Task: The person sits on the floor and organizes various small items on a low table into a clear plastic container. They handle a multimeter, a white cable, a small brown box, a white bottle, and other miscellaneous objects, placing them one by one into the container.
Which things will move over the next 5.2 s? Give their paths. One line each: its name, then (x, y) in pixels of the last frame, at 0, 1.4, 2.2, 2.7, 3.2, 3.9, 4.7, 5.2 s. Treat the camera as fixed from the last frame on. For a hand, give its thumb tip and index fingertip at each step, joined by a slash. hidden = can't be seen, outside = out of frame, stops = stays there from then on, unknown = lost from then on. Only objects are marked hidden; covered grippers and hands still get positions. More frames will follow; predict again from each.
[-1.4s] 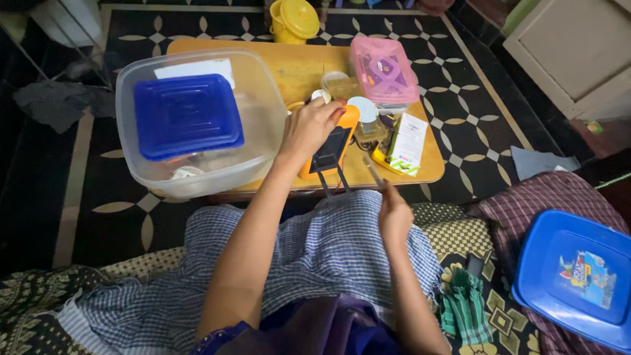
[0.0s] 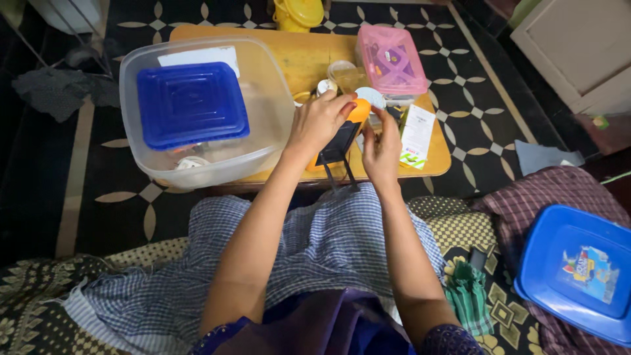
orange multimeter with red probe lead: (339, 136) (330, 123) (327, 131) (333, 136) (339, 141) (353, 135) (350, 140) (356, 137)
left hand: (352, 106)/(354, 95) (360, 138)/(357, 116) (391, 245)/(396, 221) (366, 118)/(354, 91) (370, 132)/(365, 95) (363, 118)/(357, 103) (349, 147)/(360, 109) (342, 138)/(362, 109)
right hand: (369, 130)/(377, 109) (336, 111)/(341, 93) (342, 104)/(342, 90) (340, 116)/(347, 100) (352, 126)/(357, 106) (345, 188)/(359, 148) (340, 152)/(345, 141) (344, 156)/(353, 140)

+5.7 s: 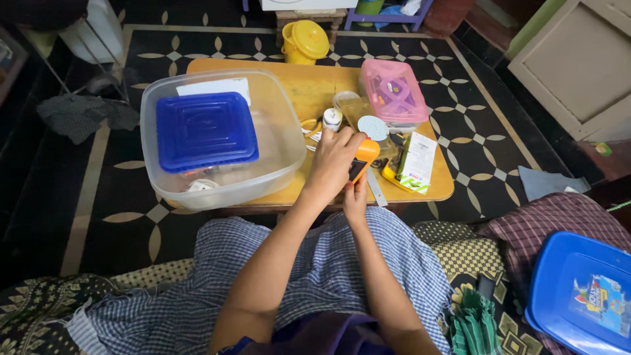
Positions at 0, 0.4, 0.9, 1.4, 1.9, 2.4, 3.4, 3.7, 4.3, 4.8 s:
orange multimeter with red probe lead: (359, 162) (358, 161) (356, 161) (353, 162) (356, 161) (355, 163) (346, 158) stops
left hand: (352, 156)/(363, 135) (351, 156)/(363, 136) (350, 154)/(362, 135) (338, 163)/(356, 125) (343, 163)/(354, 131) (350, 168)/(339, 132) (337, 158)/(326, 133) (342, 159)/(326, 137) (340, 165)/(322, 146) (335, 177)/(317, 157)

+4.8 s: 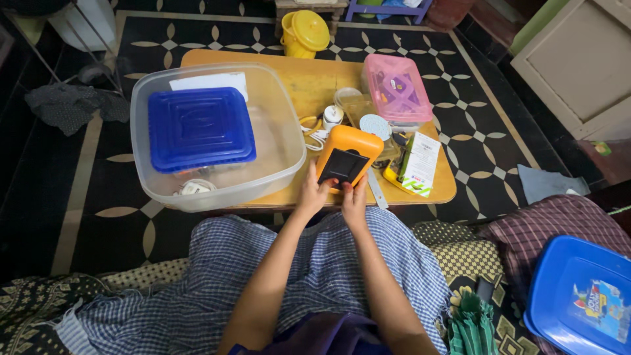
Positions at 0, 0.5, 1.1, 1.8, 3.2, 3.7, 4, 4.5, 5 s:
orange multimeter with red probe lead: (347, 159) (348, 159) (346, 158) (346, 160) (353, 175) (365, 193) (349, 205) (327, 267) (310, 280)
left hand: (336, 178)/(318, 156) (336, 181)/(314, 159) (333, 178)/(312, 159) (331, 180)/(312, 161) (325, 189)/(322, 172) (324, 192)/(327, 187) (321, 221)/(298, 212) (369, 229)/(355, 200) (362, 240)/(361, 216)
right hand: (346, 181)/(357, 167) (346, 181)/(357, 167) (347, 181)/(357, 164) (349, 171)/(356, 157) (367, 179)/(383, 157) (442, 223)/(435, 175) (409, 214)/(400, 188) (403, 241)/(382, 208) (400, 258)/(364, 215)

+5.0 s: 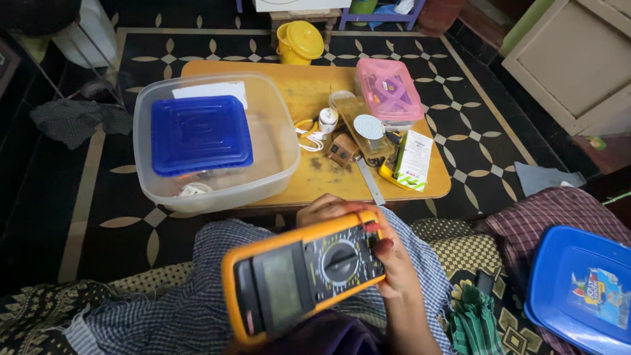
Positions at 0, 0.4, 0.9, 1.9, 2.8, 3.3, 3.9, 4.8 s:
orange multimeter with red probe lead: (308, 273) (376, 211) (389, 197) (370, 206) (381, 232) (366, 251) (410, 180) (371, 242)
left hand: (358, 234)/(355, 210) (367, 227)/(368, 209) (358, 225)/(358, 215) (329, 209)/(331, 205) (340, 221)/(344, 211) (336, 204)/(344, 201) (389, 236)/(387, 229) (331, 190)/(334, 188)
right hand: (391, 245)/(358, 208) (444, 220)/(446, 190) (454, 204)/(451, 185) (442, 221)/(423, 185) (412, 216)/(415, 200) (445, 235)/(412, 205) (489, 201)/(465, 180) (421, 226)/(418, 203)

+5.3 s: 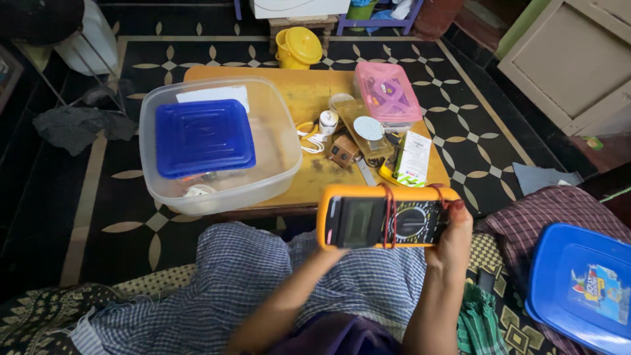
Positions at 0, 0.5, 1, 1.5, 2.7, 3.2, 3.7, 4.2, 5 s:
orange multimeter with red probe lead: (388, 218) (412, 185) (385, 180) (357, 204) (304, 189) (302, 185) (286, 192) (279, 196) (312, 198)
left hand: (368, 225)/(366, 207) (371, 216)/(376, 202) (367, 221)/(374, 203) (361, 237)/(328, 198) (306, 189)/(284, 176) (281, 190)/(270, 177) (275, 205)/(261, 189) (280, 206)/(247, 196) (318, 208)/(304, 192)
right hand: (462, 202)/(435, 189) (486, 203)/(460, 187) (431, 194)/(401, 187) (348, 229)/(337, 239) (314, 228)/(326, 210) (338, 217)/(342, 202) (318, 218)/(321, 193) (308, 233)/(307, 206) (330, 227)/(340, 218)

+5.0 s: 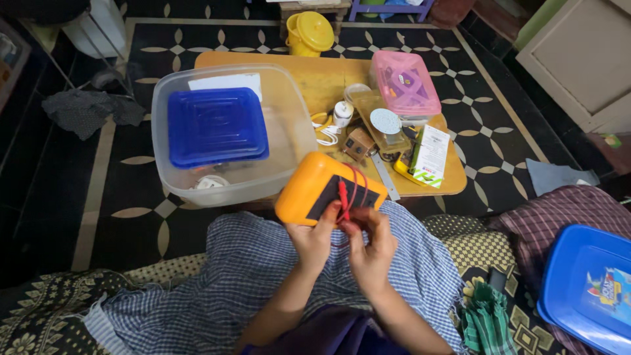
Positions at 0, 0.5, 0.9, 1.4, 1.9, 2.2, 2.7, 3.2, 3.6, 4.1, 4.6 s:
orange multimeter with red probe lead: (330, 192) (328, 195) (341, 199) (343, 203) (341, 218) (315, 222) (327, 213) (285, 99) (283, 124) (279, 133) (259, 114)
left hand: (337, 203)/(322, 186) (330, 198)/(309, 182) (348, 202)/(324, 183) (352, 205)/(327, 185) (350, 212)/(329, 187) (314, 204)/(305, 186) (296, 201)/(275, 174) (250, 180)/(239, 174) (251, 182)/(242, 177) stops
right hand: (348, 222)/(359, 213) (348, 226)/(362, 217) (355, 223)/(363, 210) (356, 218)/(365, 206) (347, 226)/(369, 181) (321, 229)/(331, 190) (327, 210)/(339, 180) (269, 85)/(288, 64) (262, 111)/(287, 92) (265, 118)/(283, 89) (242, 156)/(230, 103)

